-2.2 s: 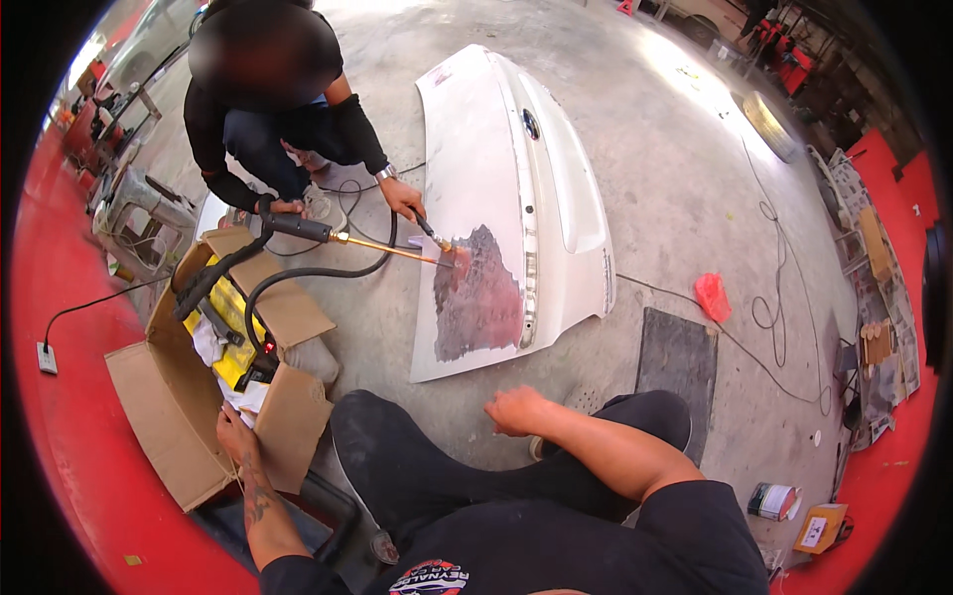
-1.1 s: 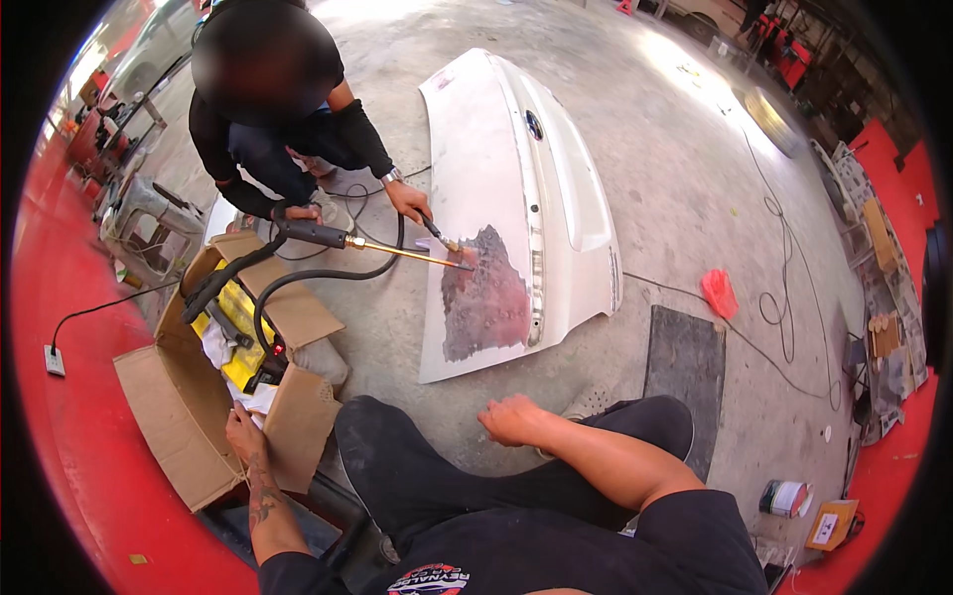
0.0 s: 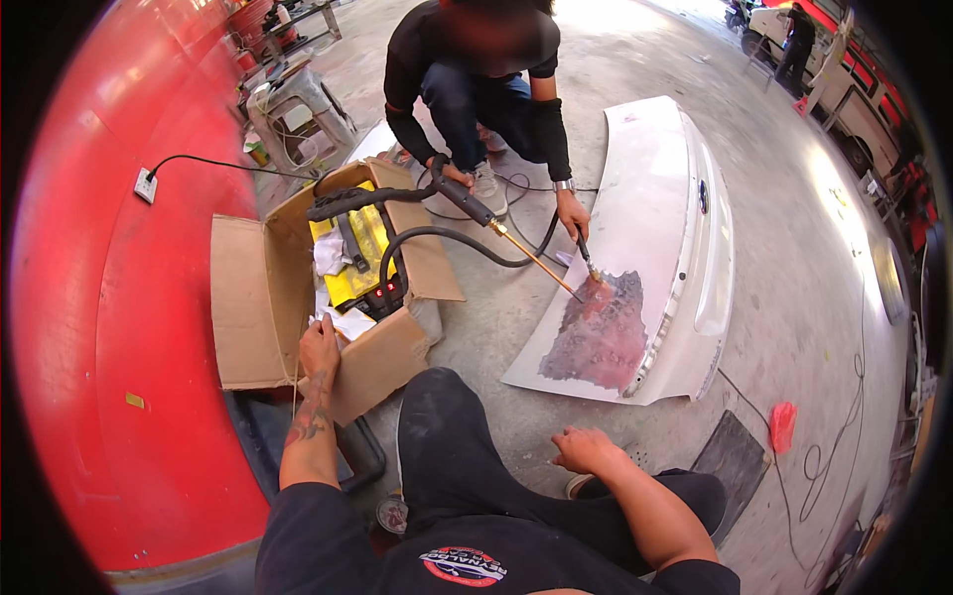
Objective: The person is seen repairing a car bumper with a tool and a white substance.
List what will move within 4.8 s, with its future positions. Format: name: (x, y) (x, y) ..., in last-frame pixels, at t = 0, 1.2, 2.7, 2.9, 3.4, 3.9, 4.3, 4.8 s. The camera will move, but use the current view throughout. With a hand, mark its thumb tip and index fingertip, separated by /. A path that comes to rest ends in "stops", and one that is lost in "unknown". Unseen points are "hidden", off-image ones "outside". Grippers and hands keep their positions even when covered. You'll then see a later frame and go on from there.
right hand: (556, 460)/(560, 444) (552, 457)/(557, 443) (544, 453)/(541, 447) (545, 453)/(542, 447) (556, 459)/(558, 448) stops

